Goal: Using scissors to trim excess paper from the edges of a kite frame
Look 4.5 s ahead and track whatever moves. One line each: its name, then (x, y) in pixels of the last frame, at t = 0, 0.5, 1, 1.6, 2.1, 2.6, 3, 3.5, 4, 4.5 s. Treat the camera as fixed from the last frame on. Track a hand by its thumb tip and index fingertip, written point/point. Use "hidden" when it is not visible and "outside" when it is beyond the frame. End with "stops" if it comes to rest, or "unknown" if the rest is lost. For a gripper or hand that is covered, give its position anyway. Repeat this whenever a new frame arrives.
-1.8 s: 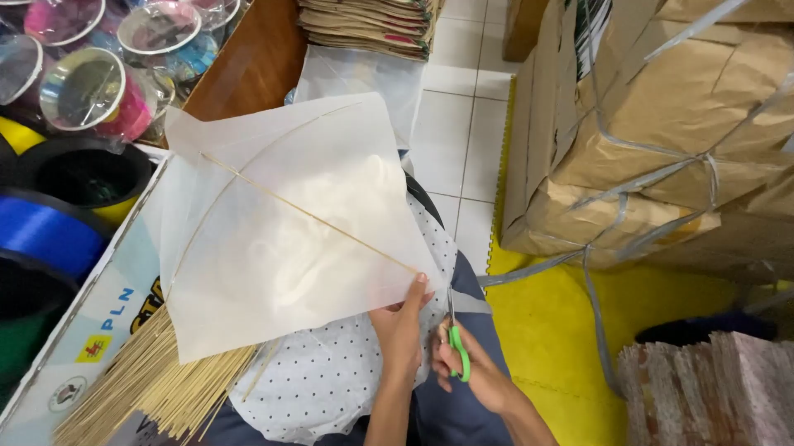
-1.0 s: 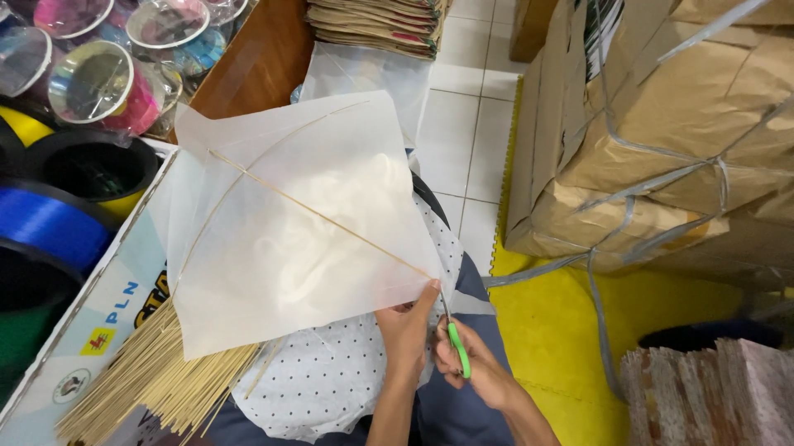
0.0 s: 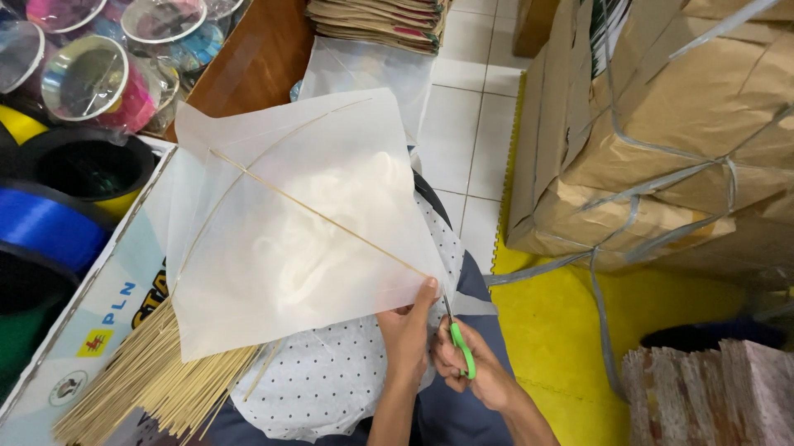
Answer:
green-handled scissors: (457, 334) (457, 334) (459, 337) (460, 335) (461, 337) (461, 336) (467, 334) (465, 331) (447, 340) (449, 362)
left hand: (430, 280)/(409, 269) (429, 283)/(409, 270) (432, 285)/(421, 271) (432, 284)/(411, 265) (433, 285)/(416, 270) (432, 286)/(417, 273) (431, 296)/(412, 281) (416, 310)/(407, 301) (407, 302)/(388, 287) (423, 301)/(402, 286)
right hand: (438, 337)/(453, 350) (440, 343)/(450, 351) (447, 346)/(450, 352) (448, 345)/(453, 352) (446, 346)/(456, 353) (445, 346)/(455, 353) (456, 344)/(461, 352) (452, 339)/(457, 347) (430, 352)/(439, 356) (435, 373)/(438, 376)

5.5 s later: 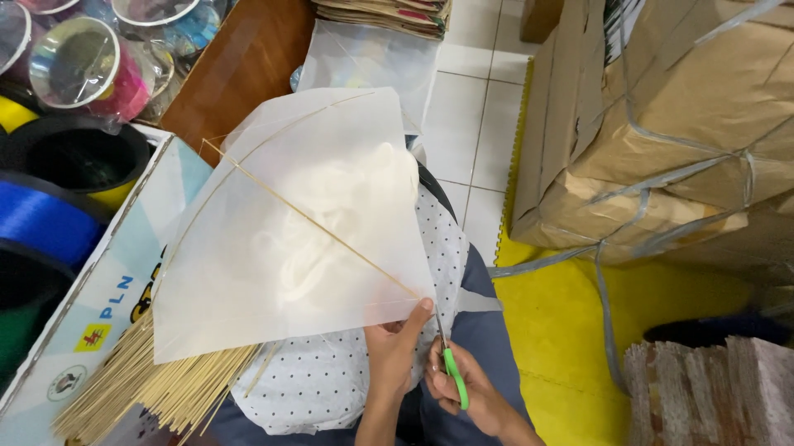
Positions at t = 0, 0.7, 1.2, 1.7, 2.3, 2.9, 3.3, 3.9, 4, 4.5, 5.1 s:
green-handled scissors: (448, 357) (454, 330) (441, 286) (437, 288) (437, 306) (437, 304) (446, 321) (468, 310) (467, 304) (476, 262) (365, 111)
white paper kite with bamboo frame: (301, 225) (308, 230) (316, 236) (314, 235) (311, 231) (311, 234) stops
left hand: (428, 300)/(405, 278) (425, 314)/(406, 291) (430, 330)/(401, 292) (428, 331)/(401, 293) (423, 326)/(394, 287) (413, 327)/(387, 293) (402, 368)/(374, 294) (420, 221)/(393, 178) (420, 222)/(394, 178) (410, 218)/(388, 180) (403, 210)/(382, 178)
right hand: (431, 369)/(439, 372) (437, 336)/(445, 342) (425, 294)/(411, 281) (426, 293)/(419, 276) (423, 312)/(408, 310) (413, 315)/(422, 317) (421, 338)/(433, 336) (448, 320)/(453, 320) (448, 316)/(445, 313) (453, 267)/(451, 264) (367, 137)/(369, 119)

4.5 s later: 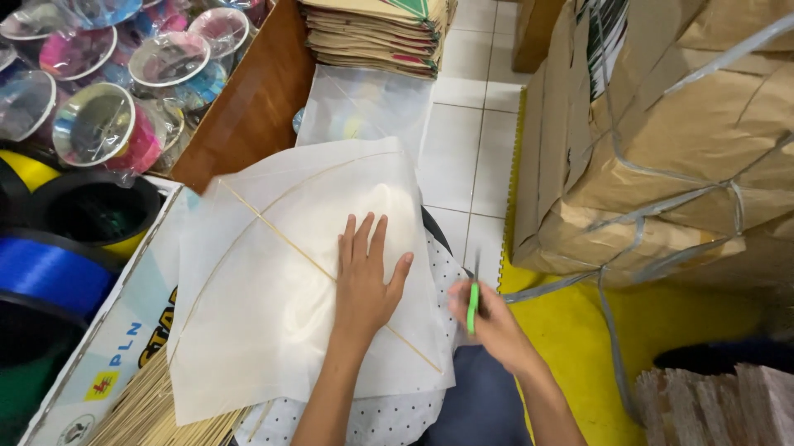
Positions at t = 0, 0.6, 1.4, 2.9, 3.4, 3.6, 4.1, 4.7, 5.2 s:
green-handled scissors: (474, 295) (363, 152) (437, 105) (437, 150) (397, 113) (408, 74) (430, 118) (429, 156) (447, 239)
white paper kite with bamboo frame: (311, 275) (311, 277) (330, 230) (346, 265) (338, 253) (327, 227) (302, 193) (300, 210) (311, 227)
left hand: (407, 256)/(385, 220) (400, 248)/(379, 217) (368, 216)/(347, 181) (384, 282)/(367, 251) (372, 256)/(352, 227) (364, 229)/(340, 197) (369, 229)/(345, 194) (385, 266)/(365, 237) (403, 329)/(398, 265)
right hand: (452, 301)/(450, 297) (365, 176)/(367, 159) (431, 133)/(425, 116) (417, 165)/(423, 157) (368, 132)/(383, 124) (375, 92)/(393, 83) (399, 116)/(414, 114) (402, 163)/(417, 162) (421, 250)/(435, 246)

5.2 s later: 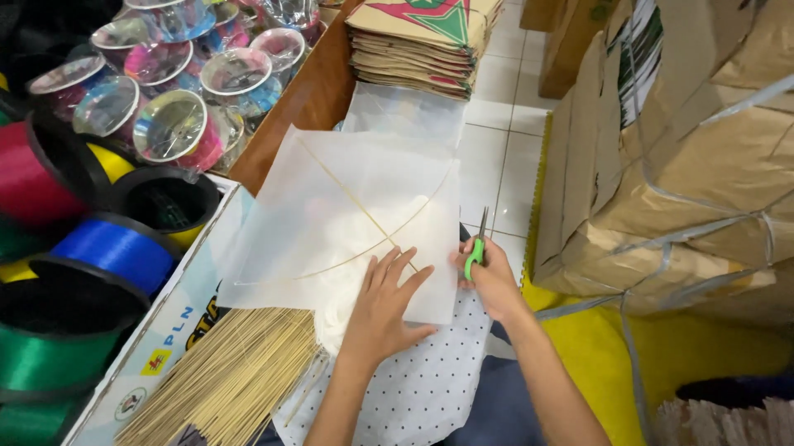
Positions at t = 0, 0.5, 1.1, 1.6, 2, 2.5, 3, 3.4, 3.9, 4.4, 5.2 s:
green-handled scissors: (478, 248) (478, 178) (496, 131) (463, 118) (424, 133) (479, 186) (473, 262) (469, 239) (508, 304) (510, 340) (499, 342)
white paper kite with bamboo frame: (354, 227) (358, 227) (362, 187) (321, 188) (307, 227) (307, 241) (308, 239) (316, 239) (326, 251) stops
left hand: (434, 329)/(432, 269) (401, 315)/(430, 279) (414, 295)/(441, 290) (435, 278)/(454, 273) (428, 290)/(437, 275) (440, 300)/(446, 280) (451, 311)/(436, 266) (420, 253)/(405, 231) (434, 261)/(433, 242) (443, 274)/(446, 255) (433, 277)/(448, 261)
right hand: (452, 257)/(466, 253) (460, 176)/(464, 174) (464, 137)/(491, 137) (438, 126)/(456, 121) (401, 140)/(416, 138) (459, 194)/(467, 191) (446, 265)/(453, 263) (441, 256)/(452, 243) (484, 316)/(490, 309) (497, 350)/(494, 354) (485, 350)/(495, 357)

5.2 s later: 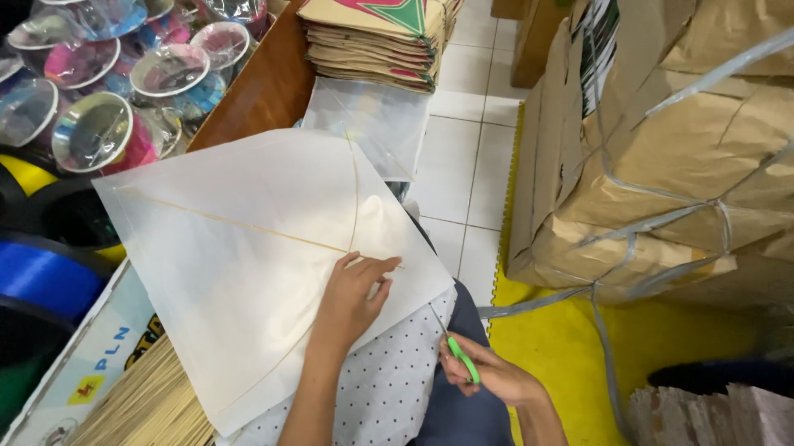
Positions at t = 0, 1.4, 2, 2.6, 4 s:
white paper kite with bamboo frame: (273, 260) (288, 259) (286, 265) stops

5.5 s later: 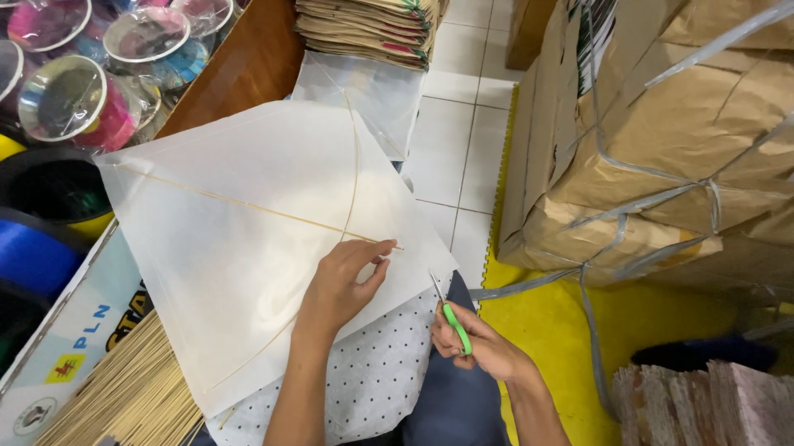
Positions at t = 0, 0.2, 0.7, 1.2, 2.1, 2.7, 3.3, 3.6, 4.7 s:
green-handled scissors: (450, 315) (449, 317) (447, 310) (448, 311) (447, 308) (444, 304) (445, 302) (443, 299) (440, 297)
right hand: (435, 325)/(449, 335) (432, 333)/(452, 336) (434, 320)/(447, 329) (434, 321)/(449, 332) (434, 317)/(450, 327) (431, 314)/(445, 322) (435, 312)/(446, 322) (431, 309)/(442, 319) (429, 309)/(443, 318)

